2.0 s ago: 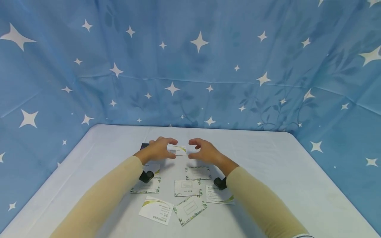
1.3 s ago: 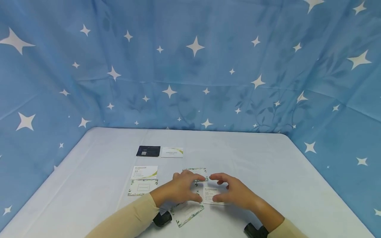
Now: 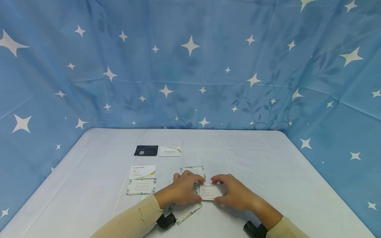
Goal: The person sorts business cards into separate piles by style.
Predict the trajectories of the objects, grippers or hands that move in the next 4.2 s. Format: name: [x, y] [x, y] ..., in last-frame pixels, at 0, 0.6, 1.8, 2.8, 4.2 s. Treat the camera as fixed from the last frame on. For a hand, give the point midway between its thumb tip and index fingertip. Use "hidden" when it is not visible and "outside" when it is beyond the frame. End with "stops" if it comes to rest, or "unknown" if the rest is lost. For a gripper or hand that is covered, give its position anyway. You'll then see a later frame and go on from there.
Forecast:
white business card with yellow swoosh: [211, 192] [202, 181] [170, 150] stops
left hand: [207, 193] [194, 180] [164, 149] [165, 150] [152, 157]
right hand: [215, 190] [211, 180] [179, 148] [180, 150] [169, 156]

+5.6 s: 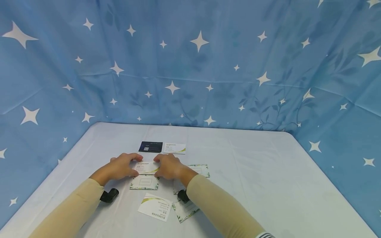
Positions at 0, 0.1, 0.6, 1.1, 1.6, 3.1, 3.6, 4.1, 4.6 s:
white business card with yellow swoosh: [147, 168] [147, 168] [151, 161] [170, 150] [176, 148] stops
left hand: [144, 168] [143, 167] [147, 162] [167, 150] [173, 146] [172, 148] [172, 147] [164, 148] [161, 175]
right hand: [156, 169] [156, 169] [161, 163] [180, 151] [186, 147] [186, 149] [186, 148] [183, 156] [179, 176]

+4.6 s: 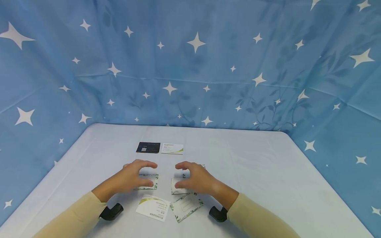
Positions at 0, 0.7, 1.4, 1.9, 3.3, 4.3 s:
white business card with yellow swoosh: [153, 208] [154, 208] [155, 208] [154, 209] [161, 189] [173, 150]
left hand: [159, 176] [150, 206] [151, 204] [150, 206] [155, 190] [170, 150]
right hand: [177, 176] [168, 203] [168, 205] [168, 206] [172, 191] [185, 150]

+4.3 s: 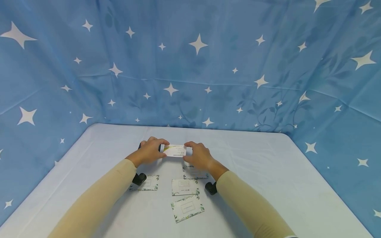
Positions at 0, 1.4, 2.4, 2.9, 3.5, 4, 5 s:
business card with green leaf border: [194, 173] [194, 173] [194, 173] [194, 173] [195, 172] [195, 172] [197, 153]
left hand: [171, 151] [169, 148] [169, 148] [173, 147] [190, 170] [191, 174] [193, 152]
right hand: [186, 151] [184, 149] [184, 149] [189, 148] [201, 171] [205, 172] [207, 153]

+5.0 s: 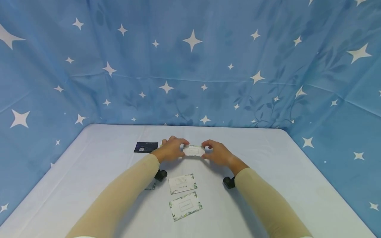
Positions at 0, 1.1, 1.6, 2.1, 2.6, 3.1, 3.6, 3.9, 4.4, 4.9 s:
business card with green leaf border: [183, 183] [183, 183] [183, 183] [183, 183] [183, 183] [183, 183] [187, 169] [192, 156] [195, 148] [194, 147]
left hand: [190, 151] [190, 146] [189, 147] [184, 156] [180, 181] [178, 187] [183, 170] [188, 157] [191, 148] [190, 147]
right hand: [204, 151] [205, 146] [205, 146] [202, 156] [195, 176] [194, 183] [199, 169] [203, 156] [206, 147] [205, 147]

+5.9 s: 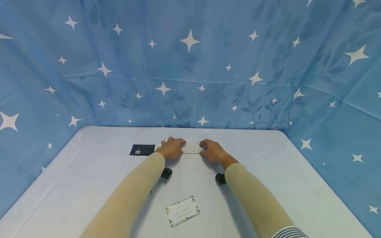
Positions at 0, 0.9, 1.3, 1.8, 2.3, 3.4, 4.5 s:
business card with green leaf border: [182, 211] [182, 211] [182, 211] [182, 211] [183, 209] [184, 205] [193, 158]
left hand: [187, 148] [187, 156] [182, 177] [181, 204] [179, 208] [179, 207] [189, 157]
right hand: [203, 148] [200, 153] [194, 173] [193, 207] [193, 206] [193, 205] [203, 158]

